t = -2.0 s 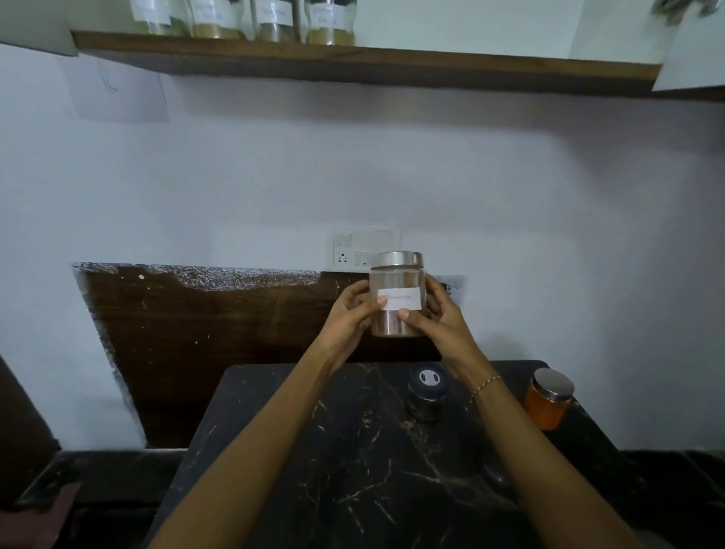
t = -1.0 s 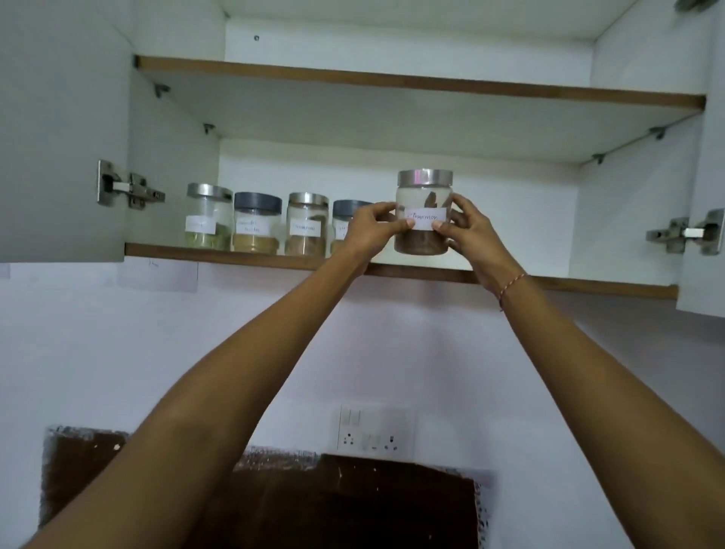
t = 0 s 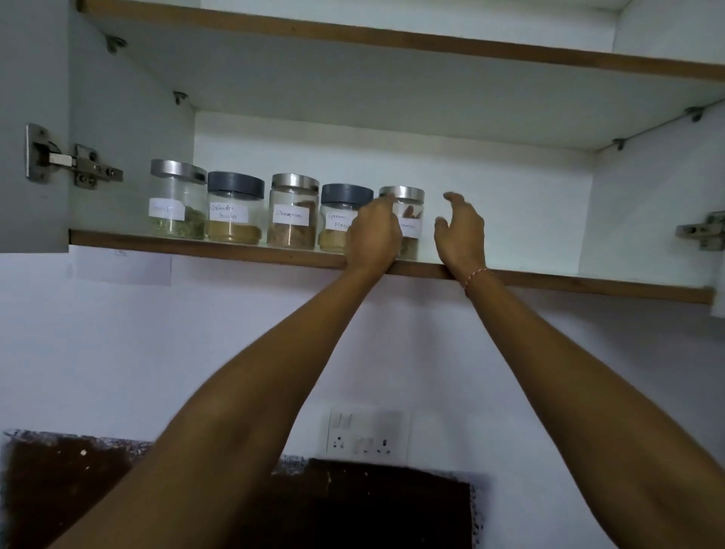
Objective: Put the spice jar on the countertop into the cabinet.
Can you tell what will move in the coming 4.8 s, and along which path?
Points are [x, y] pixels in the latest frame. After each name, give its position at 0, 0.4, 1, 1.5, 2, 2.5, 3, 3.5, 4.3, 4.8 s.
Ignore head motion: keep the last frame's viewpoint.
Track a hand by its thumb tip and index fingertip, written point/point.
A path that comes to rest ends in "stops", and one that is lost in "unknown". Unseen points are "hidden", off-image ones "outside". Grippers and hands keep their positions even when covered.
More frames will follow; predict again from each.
grey-lid black pepper jar: outside outside outside outside outside outside [393, 541] [440, 397] [476, 215] [459, 230]
left hand: [386, 214]/[390, 203] [421, 446]/[418, 399] outside outside outside outside outside/[360, 518] [417, 405]/[403, 378] [449, 222]/[450, 217] [440, 245]/[440, 234]
right hand: [444, 218]/[449, 194] [447, 423]/[461, 387] outside outside outside outside outside/[412, 527] [447, 434]/[471, 377] [482, 240]/[494, 208] [483, 258]/[467, 232]

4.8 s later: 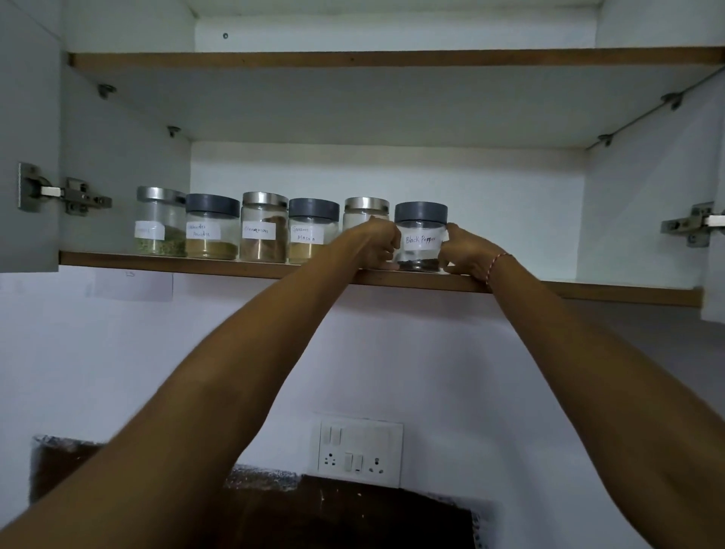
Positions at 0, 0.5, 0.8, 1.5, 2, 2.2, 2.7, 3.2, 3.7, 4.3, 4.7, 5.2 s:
steel-lid cloves jar: outside outside outside outside outside outside outside outside outside outside [521, 349] [497, 212]
left hand: [396, 252]/[399, 241] [408, 260]/[408, 220] [436, 400]/[431, 352] outside outside outside outside outside outside outside/[455, 542] [503, 357]/[481, 327] [489, 218]/[467, 213]
right hand: [444, 263]/[432, 238] [478, 257]/[489, 217] [464, 407]/[481, 363] outside outside outside outside outside outside outside/[510, 529] [540, 366]/[546, 327] [508, 218]/[517, 199]

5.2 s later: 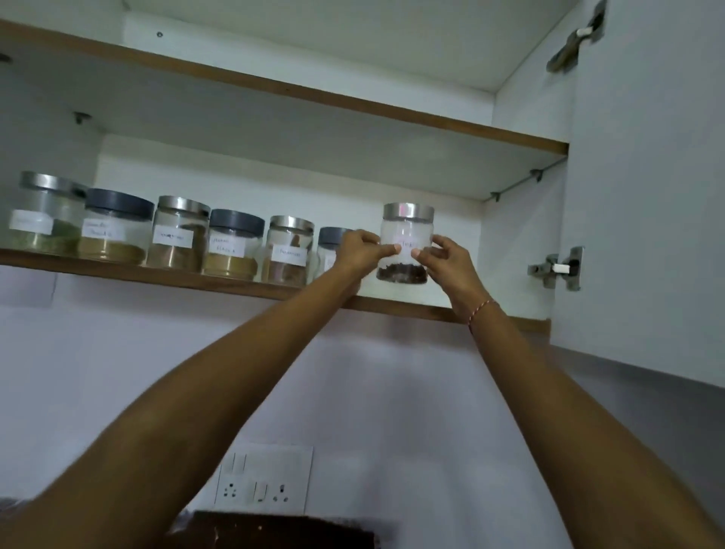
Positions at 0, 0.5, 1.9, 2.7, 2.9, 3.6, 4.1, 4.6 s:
steel-lid cloves jar: [404, 243] [390, 265] hidden hidden hidden hidden [388, 260] [388, 260]
steel-lid black pepper jar: hidden hidden hidden outside outside outside [426, 546] [489, 282]
left hand: [398, 248]/[381, 242] [384, 286]/[386, 274] unknown
right hand: [412, 249]/[422, 235] [399, 275]/[406, 260] unknown

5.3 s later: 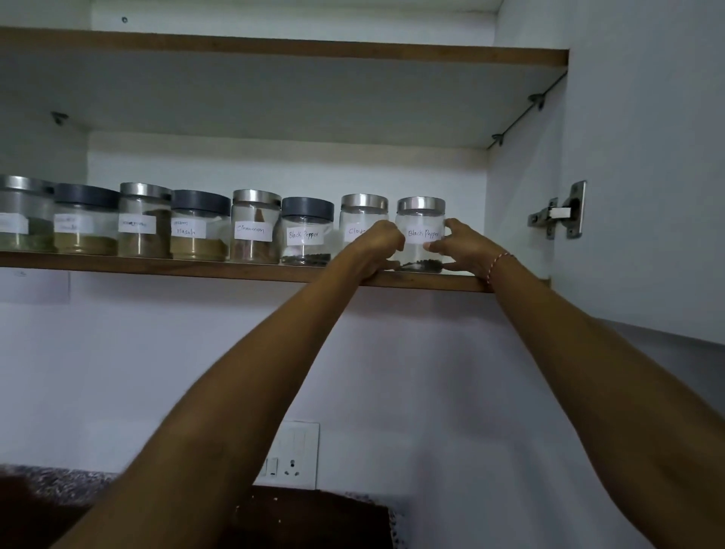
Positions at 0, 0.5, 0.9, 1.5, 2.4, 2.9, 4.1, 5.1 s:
red chilli powder jar: outside outside outside outside outside outside [441, 410] [480, 233]
left hand: [399, 249]/[407, 242] [409, 286]/[410, 244] outside outside outside outside [442, 420]/[418, 364] [459, 251]/[473, 245]
right hand: [424, 248]/[432, 228] [459, 274]/[469, 236] outside outside outside outside [431, 430]/[488, 370] [470, 256]/[499, 222]

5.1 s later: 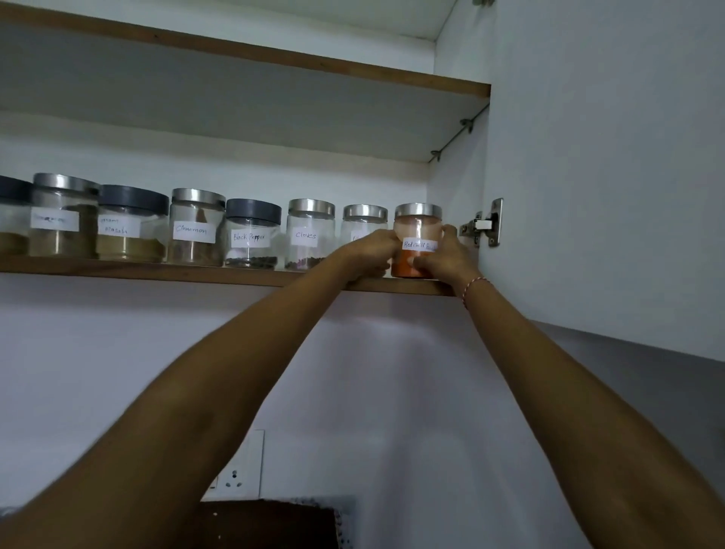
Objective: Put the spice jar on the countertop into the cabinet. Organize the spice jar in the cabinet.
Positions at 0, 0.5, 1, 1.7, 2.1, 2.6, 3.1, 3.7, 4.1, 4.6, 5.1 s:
grey-lid coriander powder jar: [11, 216] [11, 216] [11, 216] [11, 216] outside [25, 221] [37, 224] [33, 222] stops
grey-lid garam masala jar: [131, 224] [131, 224] [131, 224] [131, 224] [131, 224] [131, 224] [131, 224] [131, 224] [131, 224] [131, 224] [116, 226]
left hand: [399, 256]/[412, 251] [398, 259]/[391, 242] [243, 301]/[226, 244] outside outside outside outside outside outside [29, 192]/[46, 153] [19, 199]/[61, 183]
right hand: [409, 261]/[435, 230] [418, 251]/[435, 241] [253, 300]/[276, 247] outside outside outside/[4, 207] [17, 245]/[31, 220] [11, 244]/[13, 208] outside [101, 205]/[85, 153] [129, 209]/[125, 185]

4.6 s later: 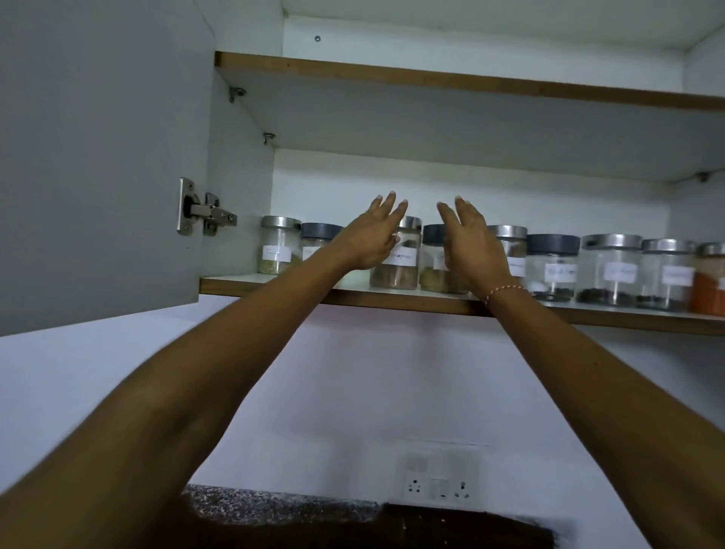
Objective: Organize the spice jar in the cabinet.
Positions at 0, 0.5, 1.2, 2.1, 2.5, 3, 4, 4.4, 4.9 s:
steel-lid jar of brown powder: [398, 256] [386, 254] [364, 253] [364, 246] stops
grey-lid garam masala jar: [437, 259] [434, 259] [401, 258] [411, 262] stops
steel-lid cinnamon stick jar: [509, 254] [509, 254] [509, 254] [509, 254] [509, 254] [503, 263] [454, 261] [448, 261] [447, 260]
grey-lid black pepper jar: [552, 268] [552, 268] [552, 268] [552, 268] [552, 268] [551, 268] [494, 265] stops
left hand: [394, 234]/[402, 197] [370, 238]/[391, 220] [350, 233]/[365, 238] [395, 241]/[404, 207] [473, 230]/[481, 213] [505, 231]/[508, 223] [440, 238]/[450, 244] [441, 246]/[440, 240] [438, 251]/[419, 217]
right hand: [454, 244]/[446, 198] [462, 246]/[447, 221] [419, 244]/[411, 233] [437, 250]/[422, 216] [560, 234]/[552, 202] [588, 256]/[571, 236] [526, 251]/[503, 233] [513, 256]/[497, 232] [528, 268]/[514, 233]

